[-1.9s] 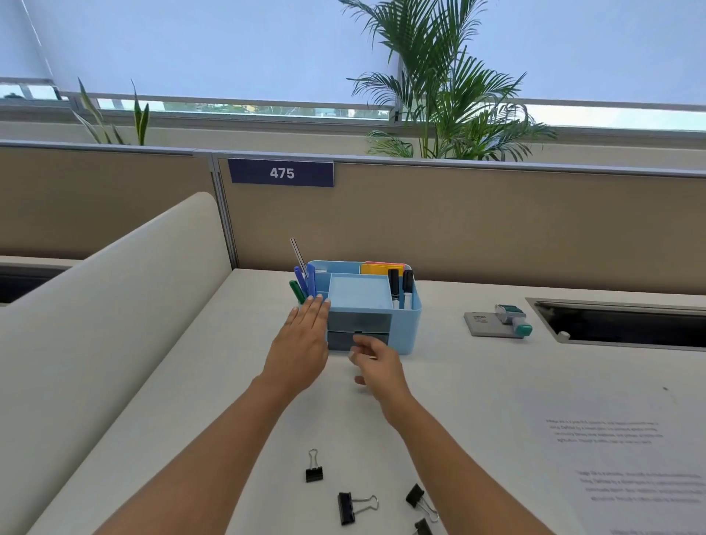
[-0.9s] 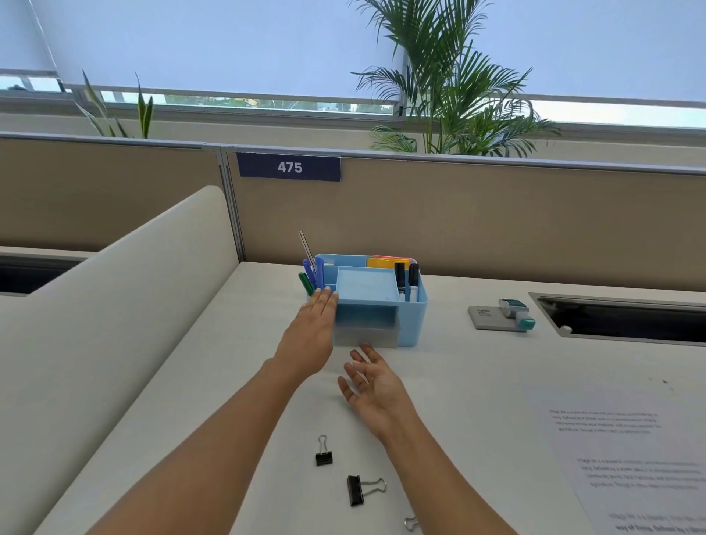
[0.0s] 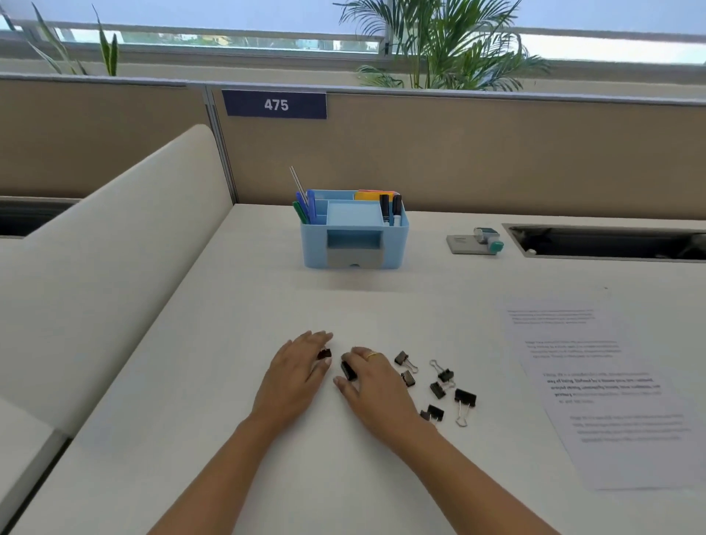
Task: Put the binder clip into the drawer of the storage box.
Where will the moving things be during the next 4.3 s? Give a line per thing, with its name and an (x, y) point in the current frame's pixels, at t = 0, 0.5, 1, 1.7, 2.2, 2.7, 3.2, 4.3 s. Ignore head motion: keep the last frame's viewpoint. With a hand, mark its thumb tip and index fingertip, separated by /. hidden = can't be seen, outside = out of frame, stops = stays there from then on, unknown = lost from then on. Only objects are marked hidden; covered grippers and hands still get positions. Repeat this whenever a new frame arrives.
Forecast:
large black binder clip: (349, 371) (352, 392) (354, 402) (344, 393) (336, 398) (343, 404) (343, 398) (348, 234)
large black binder clip: (466, 398) (466, 398) (466, 398) (466, 398) (435, 434) (419, 433) (424, 427) (369, 230)
left hand: (331, 355)/(331, 327) (327, 370)/(311, 331) (360, 411)/(366, 389) (337, 405)/(349, 394) (343, 414)/(345, 380) (342, 410)/(349, 387) (336, 406)/(344, 396) (347, 223)/(344, 222)
right hand: (337, 367)/(342, 348) (344, 396)/(353, 363) (433, 383)/(414, 371) (467, 404)/(461, 395) (415, 413)/(420, 390) (412, 402)/(405, 390) (409, 418)/(405, 398) (368, 234)/(370, 225)

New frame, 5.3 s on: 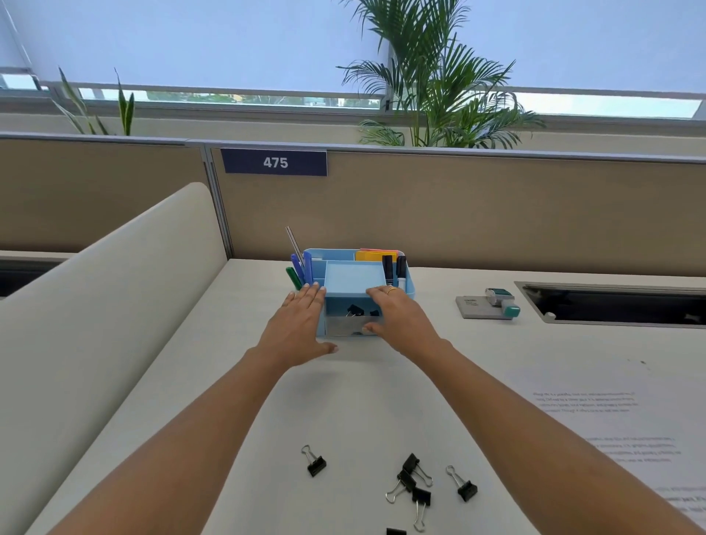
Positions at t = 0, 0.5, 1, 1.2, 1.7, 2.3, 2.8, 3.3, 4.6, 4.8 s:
lower translucent grey drawer: hidden (347, 325) (347, 325) (347, 325) (351, 324) (352, 330) (351, 330) (352, 339) stops
left hand: (342, 340)/(324, 279) (343, 338)/(324, 278) (328, 333)/(324, 280) (323, 329)/(324, 278) (319, 329)/(324, 278) (320, 331)/(324, 279) (320, 331)/(324, 279) (318, 330)/(323, 279) outside/(363, 475) outside/(379, 489)
right hand: (362, 320)/(366, 282) (358, 298)/(361, 278) (359, 301)/(367, 284) (356, 336)/(349, 333) (366, 328)/(346, 331) (368, 335)/(342, 338) (333, 331)/(350, 308) (332, 351)/(347, 323) (441, 501)/(431, 453) (441, 508)/(404, 438)

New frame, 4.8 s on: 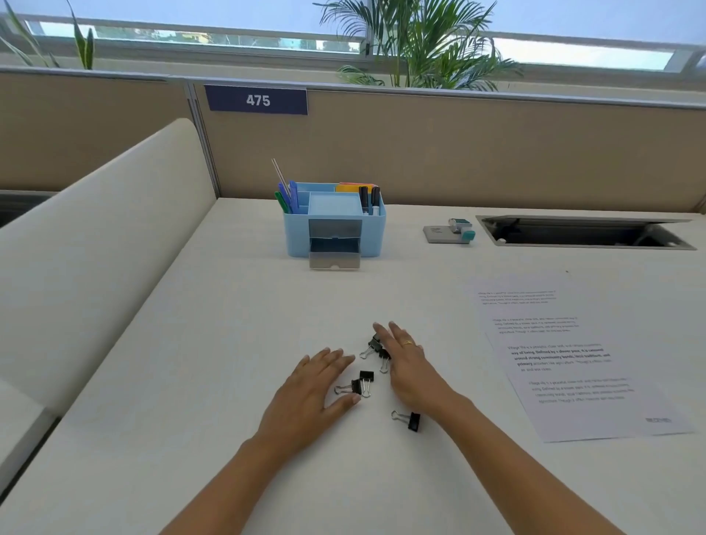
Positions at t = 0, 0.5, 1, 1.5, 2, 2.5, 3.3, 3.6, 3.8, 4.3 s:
small black binder clip: (376, 341) (383, 342) (365, 291) (349, 246) hidden hidden hidden hidden hidden hidden
small black binder clip: (385, 355) (381, 352) (375, 391) (375, 391) (375, 391) (375, 391) (373, 378) (371, 366) (367, 365) (363, 362)
small black binder clip: (366, 376) (366, 376) (366, 376) (366, 376) (366, 376) (366, 376) (357, 380) (342, 372) (342, 368) (334, 354)
small black binder clip: (356, 386) (339, 403) (339, 403) (339, 403) (339, 403) (339, 403) (338, 395) hidden hidden hidden
left hand: (359, 394)/(354, 347) (327, 367)/(335, 361) (315, 332)/(328, 330) (324, 241)/(323, 237) (323, 232)/(312, 233) (323, 251)/(326, 249) (359, 398)/(372, 357) (346, 375)/(352, 362) (347, 369)/(347, 355) (339, 354)/(338, 353)
right hand: (400, 360)/(374, 317) (390, 350)/(380, 339) (386, 346)/(386, 340) (342, 245)/(347, 242) (350, 237)/(357, 231) (349, 241)/(345, 242) (367, 392)/(354, 356) (366, 370)/(358, 357) (362, 370)/(363, 358) (369, 373)/(373, 358)

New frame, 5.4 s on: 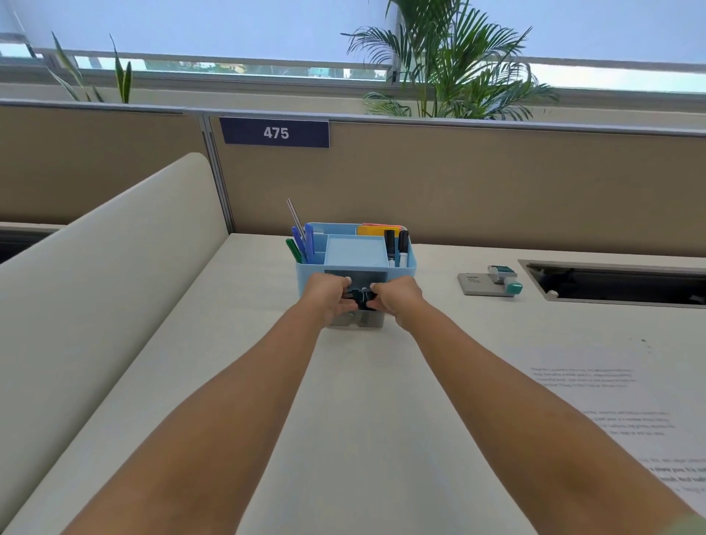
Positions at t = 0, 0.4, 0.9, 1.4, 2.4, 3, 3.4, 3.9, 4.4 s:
lower translucent grey drawer: (357, 312) (357, 312) (357, 312) (357, 312) (357, 312) (357, 312) (345, 311) (342, 300) (341, 299)
black binder clip: outside outside outside (419, 467) (372, 326) hidden hidden hidden hidden
left hand: (352, 283)/(340, 280) (330, 293)/(335, 294) (344, 428)/(348, 403) (346, 475)/(349, 433) (332, 336)/(328, 299) (334, 309)/(325, 255) (337, 319)/(324, 257) (340, 321)/(323, 257) (340, 315)/(323, 256)
right hand: (371, 287)/(384, 284) (390, 304)/(383, 302) (414, 425)/(406, 423) outside/(424, 525) (373, 326)/(372, 331) (357, 295)/(360, 279) (349, 301)/(361, 253) (350, 312)/(360, 273) (350, 309)/(359, 269)

